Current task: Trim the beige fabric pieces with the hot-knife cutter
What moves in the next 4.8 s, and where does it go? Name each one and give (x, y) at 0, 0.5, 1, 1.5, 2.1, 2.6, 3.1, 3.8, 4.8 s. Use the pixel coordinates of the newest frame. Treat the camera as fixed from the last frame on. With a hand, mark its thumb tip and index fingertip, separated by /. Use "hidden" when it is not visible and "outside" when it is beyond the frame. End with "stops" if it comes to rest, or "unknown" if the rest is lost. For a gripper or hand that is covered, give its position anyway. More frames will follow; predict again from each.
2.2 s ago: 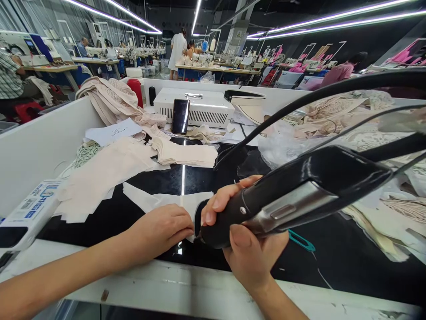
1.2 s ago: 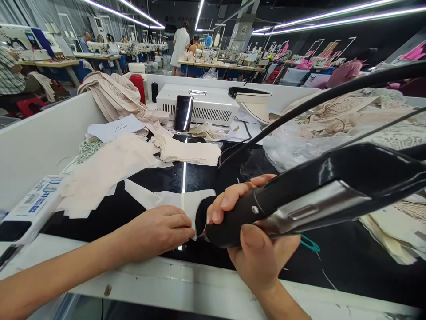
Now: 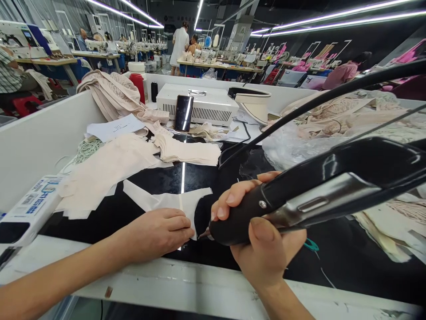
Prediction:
black hot-knife cutter: (319, 191) (306, 188) (303, 189) (353, 203) (340, 182) (330, 183) (343, 179) (339, 192) (361, 186)
beige fabric piece: (170, 202) (170, 202) (169, 202) (172, 216) (160, 221) (157, 217) (156, 216) (156, 218) (166, 226)
left hand: (187, 236)/(193, 237) (186, 236)/(195, 235) (187, 235)/(195, 235) (185, 256)/(190, 257) (215, 240)/(219, 238) (209, 236)/(216, 230) (209, 234)/(217, 230) (211, 235)/(218, 230) (198, 235)/(207, 236)
right hand: (250, 211)/(262, 180) (240, 205)/(255, 180) (238, 205)/(252, 180) (268, 220)/(277, 185) (284, 191)/(295, 177) (275, 189)/(289, 185) (289, 188)/(297, 175) (285, 197)/(294, 187) (289, 195)/(297, 171)

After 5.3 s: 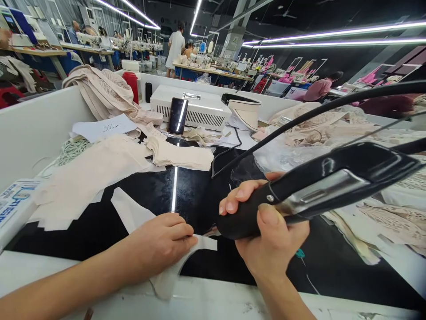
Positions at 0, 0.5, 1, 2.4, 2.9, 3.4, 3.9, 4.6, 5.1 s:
black hot-knife cutter: (316, 188) (339, 199) (329, 209) (348, 241) (344, 215) (317, 202) (287, 186) (281, 190) (312, 182)
beige fabric piece: (154, 233) (155, 234) (152, 233) (156, 216) (157, 223) (158, 224) (157, 223) (157, 224) (168, 233)
left hand: (191, 244)/(197, 242) (188, 242)/(198, 243) (188, 245)/(197, 244) (185, 253)/(189, 235) (197, 284)/(193, 246) (200, 288)/(195, 249) (195, 289)/(195, 249) (194, 287)/(194, 249) (144, 240)/(174, 236)
right hand: (260, 199)/(272, 178) (275, 206)/(286, 184) (269, 220)/(276, 191) (270, 247)/(289, 211) (270, 222)/(281, 193) (248, 211)/(259, 185) (232, 199)/(244, 184) (230, 200)/(242, 179) (254, 198)/(263, 180)

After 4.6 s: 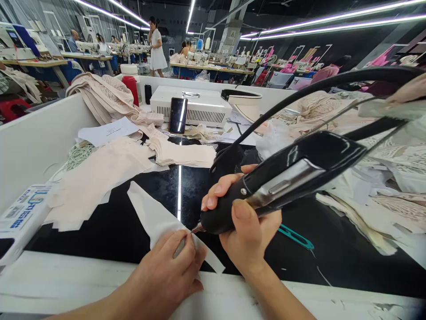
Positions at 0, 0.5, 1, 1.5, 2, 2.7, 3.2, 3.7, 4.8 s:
black hot-knife cutter: (282, 181) (312, 171) (385, 212) (352, 210) (361, 213) (348, 215) (299, 187) (302, 183) (344, 217)
beige fabric piece: (164, 223) (176, 231) (172, 232) (162, 233) (159, 230) (156, 230) (156, 225) (158, 228) (184, 267)
left hand: (204, 284)/(202, 246) (152, 239)/(181, 234) (172, 236)/(178, 232) (206, 262)/(213, 260) (196, 248)/(206, 245) (199, 251)/(206, 243) (196, 250)/(204, 240) (202, 255)/(209, 242) (190, 246)/(202, 246)
right hand: (232, 194)/(244, 173) (255, 190)/(264, 173) (304, 224)/(305, 190) (283, 226)/(287, 193) (286, 230)/(291, 194) (286, 228)/(290, 194) (260, 192)/(270, 172) (258, 190)/(270, 172) (278, 233)/(284, 196)

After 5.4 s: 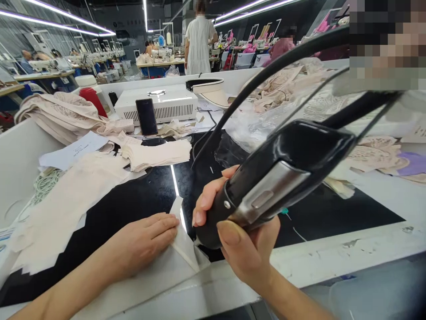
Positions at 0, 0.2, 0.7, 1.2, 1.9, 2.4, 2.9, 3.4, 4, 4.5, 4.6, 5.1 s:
black hot-knife cutter: (273, 182) (268, 183) (267, 183) (272, 180) (259, 169) (245, 164) (233, 158) (233, 160) (243, 155) (234, 146) (235, 145) (225, 147)
beige fabric piece: (166, 267) (164, 266) (166, 266) (168, 266) (170, 266) (171, 265) (172, 265) (167, 264) (169, 261) (172, 261) (172, 260) (175, 256)
left hand: (162, 236)/(177, 234) (165, 237)/(180, 234) (178, 267)/(186, 240) (177, 269)/(186, 242) (181, 270)/(191, 240) (183, 270)/(192, 243) (185, 269)/(193, 241) (176, 228)/(182, 220) (168, 229)/(176, 223) (170, 227)/(176, 224) stops
right hand: (205, 218)/(229, 186) (198, 219)/(228, 184) (198, 220)/(228, 190) (199, 220)/(229, 189) (204, 197)/(221, 182) (192, 186)/(209, 175) (185, 180)/(201, 167) (185, 183)/(201, 169) (187, 180)/(203, 156) (177, 170)/(194, 149) (176, 169)/(193, 150) (176, 164)/(189, 147)

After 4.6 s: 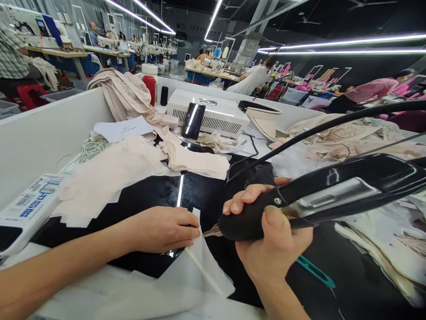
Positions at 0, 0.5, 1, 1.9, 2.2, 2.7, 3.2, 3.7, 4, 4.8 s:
black hot-knife cutter: (324, 196) (305, 191) (352, 203) (387, 217) stops
beige fabric piece: (188, 276) (192, 274) (195, 265) (237, 315) (200, 238) (196, 211) (201, 155) (195, 158) (196, 158) (201, 162)
left hand: (195, 241)/(198, 240) (195, 242)/(200, 240) (195, 231)/(199, 229) (203, 228)/(209, 240) (166, 181)/(169, 187) (182, 169)/(177, 182) (180, 141)/(176, 140) (176, 149)/(172, 148) (176, 141)/(172, 139) (157, 146)/(155, 146)
right hand: (262, 199)/(277, 183) (255, 192)/(270, 178) (288, 200)/(299, 189) (210, 201)/(179, 225) (186, 185)/(186, 201) (179, 174)/(178, 178) (216, 142)/(214, 143) (207, 147)/(209, 145) (205, 150)/(206, 145) (195, 167)/(189, 165)

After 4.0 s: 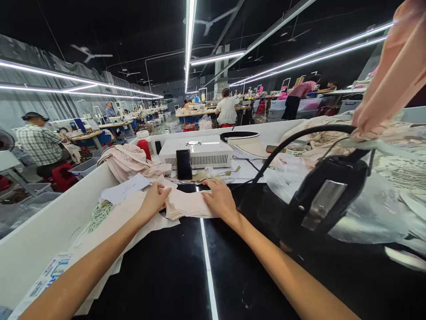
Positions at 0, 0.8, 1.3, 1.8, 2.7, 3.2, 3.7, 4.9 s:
beige fabric piece: hidden (126, 236) (128, 234) (152, 243) outside hidden hidden outside
left hand: (171, 187)/(168, 186) (153, 199)/(152, 198) (143, 210)/(141, 204) (152, 215)/(145, 221) outside outside outside outside
right hand: (199, 189)/(200, 184) (192, 211)/(186, 209) (181, 242)/(173, 245) (183, 280)/(174, 275) unknown

